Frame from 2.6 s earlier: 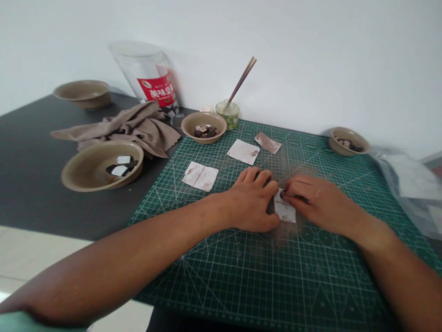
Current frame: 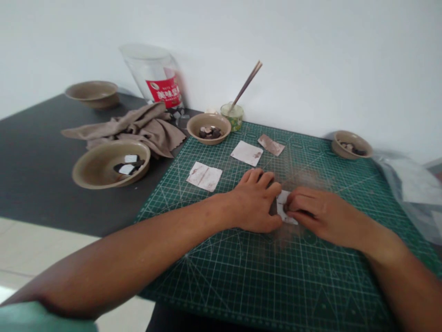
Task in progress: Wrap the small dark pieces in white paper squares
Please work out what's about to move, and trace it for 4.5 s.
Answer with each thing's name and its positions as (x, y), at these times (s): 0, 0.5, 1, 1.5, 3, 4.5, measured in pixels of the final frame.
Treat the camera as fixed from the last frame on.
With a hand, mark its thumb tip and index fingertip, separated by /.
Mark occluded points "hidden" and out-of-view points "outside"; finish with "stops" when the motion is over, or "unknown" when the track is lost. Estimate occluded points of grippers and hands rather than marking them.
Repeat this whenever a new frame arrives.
small dark brown flat piece: (285, 207) (281, 198) (287, 195) (288, 210) (290, 196) (285, 195)
right hand: (291, 210)/(290, 214) (291, 206)/(289, 211) (291, 204)/(290, 208) (290, 211)/(289, 216) (293, 202)/(296, 206) (290, 203)/(290, 208)

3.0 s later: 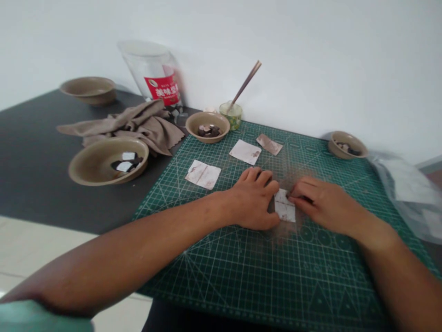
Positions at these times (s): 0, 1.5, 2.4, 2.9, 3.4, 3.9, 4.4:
small dark brown flat piece: (288, 196) (283, 194) (280, 208) (280, 195) (288, 194) (283, 198) (281, 193)
right hand: (291, 201)/(294, 205) (288, 202)/(288, 207) (287, 209)/(285, 213) (288, 201)/(289, 205) (290, 200)/(291, 204) (288, 203)/(288, 209) (286, 202)/(284, 206)

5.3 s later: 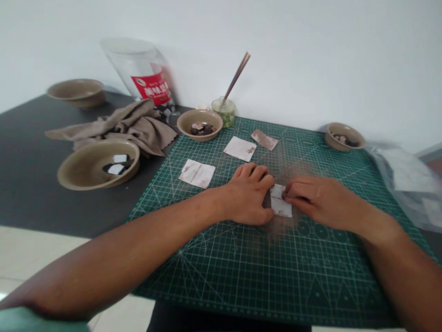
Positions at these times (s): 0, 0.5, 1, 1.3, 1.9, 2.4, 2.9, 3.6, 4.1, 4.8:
small dark brown flat piece: (284, 195) (279, 204) (273, 205) (283, 207) (282, 189) (282, 204) (272, 192) (294, 174) (296, 174) (299, 180)
left hand: (273, 212)/(271, 188) (273, 212)/(271, 189) (272, 212)/(271, 190) (272, 213)/(271, 189) (272, 211)/(271, 188) (273, 213)/(272, 188) (273, 212)/(271, 190) (294, 186)/(292, 168) (286, 180)/(301, 169) (315, 187)/(312, 182)
right hand: (286, 201)/(286, 205) (283, 205)/(286, 209) (282, 208)/(279, 212) (286, 206)/(286, 211) (286, 199)/(285, 204) (285, 205)/(285, 211) (283, 201)/(279, 206) (304, 173)/(304, 179) (308, 171)/(293, 178) (308, 180)/(293, 183)

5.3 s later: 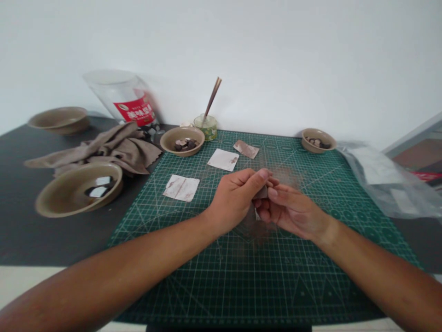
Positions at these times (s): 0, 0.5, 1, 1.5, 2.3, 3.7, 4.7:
small dark brown flat piece: (262, 191) (272, 181) (272, 179) (266, 183) (272, 179) (236, 244) (275, 179)
left hand: (271, 169)/(274, 189) (274, 191)/(274, 172) (272, 187)/(271, 173) (273, 190)/(275, 183) (277, 186)/(279, 174) (252, 159)/(261, 161) (259, 167)/(258, 164)
right hand: (269, 191)/(257, 193) (279, 176)/(265, 187) (280, 175)/(268, 189) (270, 180)/(265, 194) (279, 178)/(266, 182) (245, 255)/(235, 249) (281, 177)/(272, 174)

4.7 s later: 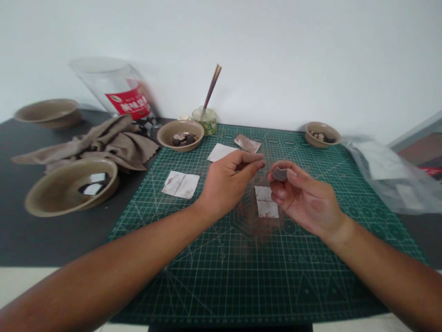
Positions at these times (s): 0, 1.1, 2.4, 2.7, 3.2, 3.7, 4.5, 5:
small dark brown flat piece: (280, 174) (275, 175) (273, 179) (284, 161) (290, 160) (288, 159) (291, 157) (273, 173)
left hand: (262, 162)/(261, 159) (272, 183)/(278, 166) (272, 170)/(277, 174) (262, 161)/(266, 157) (261, 159)/(262, 159) (250, 150)/(255, 159) (253, 155)/(255, 161) (276, 180)/(272, 169)
right hand: (286, 172)/(277, 169) (281, 171)/(276, 172) (277, 178)/(266, 168) (284, 163)/(280, 159) (290, 160)/(289, 158) (303, 154)/(301, 148) (287, 161)/(282, 154) (275, 183)/(274, 170)

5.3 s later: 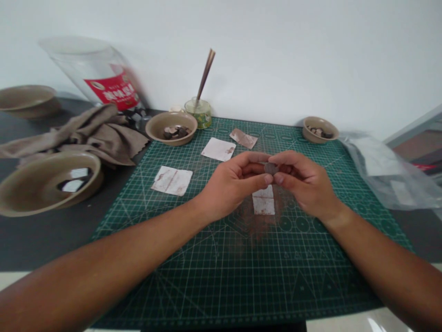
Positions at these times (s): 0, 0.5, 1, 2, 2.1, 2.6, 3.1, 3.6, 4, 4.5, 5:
left hand: (276, 180)/(274, 161) (274, 178)/(277, 160) (276, 179)/(278, 170) (271, 176)/(267, 167) (270, 176)/(268, 169) (271, 178)/(268, 167) (272, 176)/(267, 159) (273, 172)/(263, 176) (268, 167)/(266, 179) (267, 164)/(267, 175) (275, 173)/(268, 179)
right hand: (273, 178)/(270, 163) (280, 175)/(268, 160) (275, 169)/(268, 167) (272, 173)/(271, 163) (270, 173)/(270, 165) (277, 173)/(272, 161) (273, 176)/(270, 161) (268, 181)/(265, 165) (270, 180)/(266, 164) (269, 180)/(268, 166) (267, 182)/(265, 170)

